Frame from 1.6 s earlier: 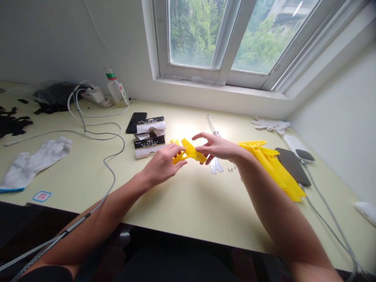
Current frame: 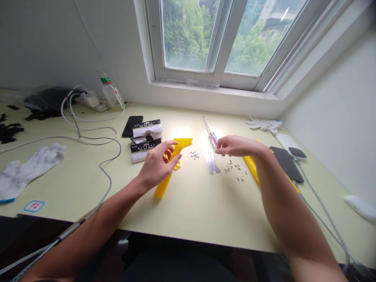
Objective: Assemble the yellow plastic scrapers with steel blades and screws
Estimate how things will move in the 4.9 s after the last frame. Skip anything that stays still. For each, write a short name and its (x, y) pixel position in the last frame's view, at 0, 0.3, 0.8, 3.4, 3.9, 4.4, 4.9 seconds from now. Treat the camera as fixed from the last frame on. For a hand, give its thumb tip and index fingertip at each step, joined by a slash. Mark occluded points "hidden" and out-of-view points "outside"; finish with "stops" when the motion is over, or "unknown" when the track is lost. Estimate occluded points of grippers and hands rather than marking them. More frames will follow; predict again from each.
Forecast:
yellow plastic scraper handle: (169, 168) (177, 159) (225, 134) (253, 160) (253, 160) hidden hidden
black and white packaging cards: (146, 140) (146, 140) (146, 140) (154, 135) stops
left hand: (180, 155)/(178, 145) (176, 150)/(168, 141) (178, 155)/(181, 152) (168, 143)/(169, 136) (165, 142)/(166, 135) (164, 146)/(163, 136) (161, 146)/(161, 132)
right hand: (216, 153)/(218, 155) (181, 173)/(179, 167) (226, 147)/(230, 154) unknown

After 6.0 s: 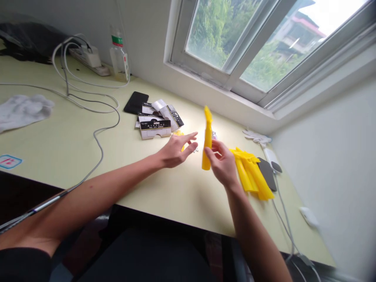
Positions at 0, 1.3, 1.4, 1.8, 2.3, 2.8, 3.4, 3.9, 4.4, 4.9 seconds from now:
yellow plastic scraper handle: (208, 139) (188, 153) (190, 155) (191, 169) (189, 170) (190, 168) (188, 162) (185, 157) (183, 150) (179, 144)
steel scraper blade: hidden (212, 161) (215, 158) (219, 159) (216, 159) (218, 157) (211, 145) (202, 135) (195, 125) (185, 118)
left hand: (197, 143)/(200, 136) (192, 147)/(194, 155) (193, 149)/(194, 157) (198, 168)/(196, 176) (198, 168)/(195, 177) (198, 166)/(197, 175) (194, 155)/(198, 163) (190, 148)/(195, 148) (185, 140)/(190, 139) (181, 135)/(184, 132)
right hand: (207, 150)/(207, 142) (209, 159)/(211, 141) (214, 156)/(218, 141) (217, 158)/(222, 146) (212, 157)/(219, 144) (215, 154)/(217, 143) (219, 148)/(217, 142) (210, 153)/(206, 153) (206, 153)/(203, 154) (179, 161)/(180, 159)

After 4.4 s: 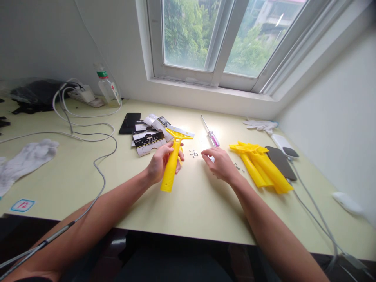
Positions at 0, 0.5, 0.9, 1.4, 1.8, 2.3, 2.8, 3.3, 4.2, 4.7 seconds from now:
yellow plastic scraper handle: (173, 159) (168, 155) (169, 156) (171, 159) (172, 160) (176, 165) (178, 168) stops
steel scraper blade: (181, 131) (170, 127) (172, 128) (177, 130) (180, 132) (187, 137) (190, 139) (193, 139) (191, 138) (190, 137)
yellow plastic clamp plate: hidden hidden (180, 156) (186, 156) (201, 146) (218, 144) (192, 135) (191, 143) stops
left hand: (174, 149)/(181, 146) (169, 144)/(173, 140) (171, 146)/(176, 141) (173, 147)/(179, 145) (174, 149)/(180, 146) (179, 153)/(185, 151) (182, 156)/(189, 155) stops
right hand: (204, 155)/(201, 157) (178, 170)/(179, 167) (182, 162)/(182, 158) (192, 164)/(187, 160) (208, 149)/(206, 149) (219, 141)/(222, 131) (199, 138)/(196, 137) (196, 141)/(194, 141) (196, 141)/(194, 142) (196, 143)/(190, 140)

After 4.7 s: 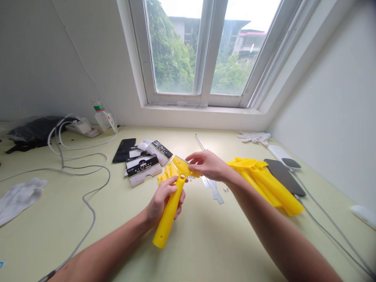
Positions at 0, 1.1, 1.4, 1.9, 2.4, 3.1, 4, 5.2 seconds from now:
yellow plastic scraper handle: (173, 200) (166, 212) (162, 208) (163, 205) (163, 207) (166, 215) (164, 214) (175, 189)
steel scraper blade: (184, 161) (181, 173) (174, 169) (174, 168) (176, 170) (177, 170) (185, 177) (192, 179)
yellow plastic clamp plate: (185, 168) (181, 179) (174, 175) (173, 173) (174, 175) (182, 183) (182, 182) (189, 183)
left hand: (177, 186)/(184, 183) (183, 178)/(181, 191) (176, 173)/(174, 185) (175, 171)/(174, 185) (175, 172)/(174, 184) (184, 179)/(182, 193) (185, 180)/(182, 194) (178, 194)/(182, 172)
right hand: (190, 167)/(185, 164) (182, 176)/(182, 178) (200, 164)/(200, 167) (197, 175)/(194, 177) (193, 175)/(193, 178) (181, 176)/(182, 180) (179, 176)/(176, 165) (188, 176)/(190, 178)

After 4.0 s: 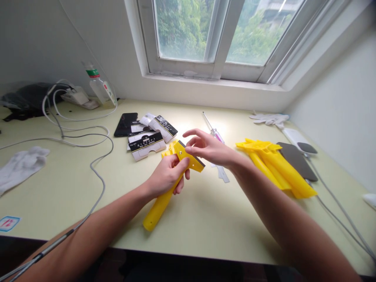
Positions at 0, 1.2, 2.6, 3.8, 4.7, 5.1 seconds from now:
yellow plastic scraper handle: (169, 188) (180, 165) (181, 163) (179, 161) (166, 176) (168, 177)
steel scraper blade: (192, 154) (199, 156) (199, 154) (192, 142) (181, 134) (186, 136)
yellow plastic clamp plate: (189, 158) (195, 160) (195, 158) (189, 147) (179, 140) (184, 142)
left hand: (193, 157)/(188, 170) (183, 170)/(188, 148) (185, 167)/(191, 151) (181, 161)/(191, 143) (182, 154)/(186, 145) (185, 156)/(188, 149)
right hand: (185, 152)/(182, 140) (195, 152)/(197, 155) (193, 158)/(200, 161) (239, 154)/(241, 155) unknown

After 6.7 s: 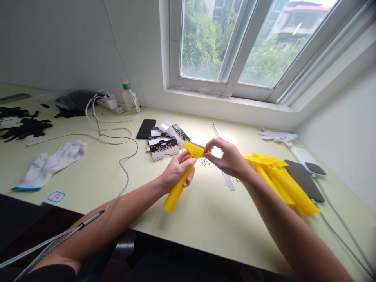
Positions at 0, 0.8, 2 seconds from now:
purple-handled screwdriver: (218, 136) (223, 140) (262, 133)
left hand: (197, 159)/(201, 154) (196, 159)/(194, 152) (196, 160)/(194, 153)
right hand: (206, 155)/(207, 154) (219, 140)/(220, 137) (305, 110)/(292, 115)

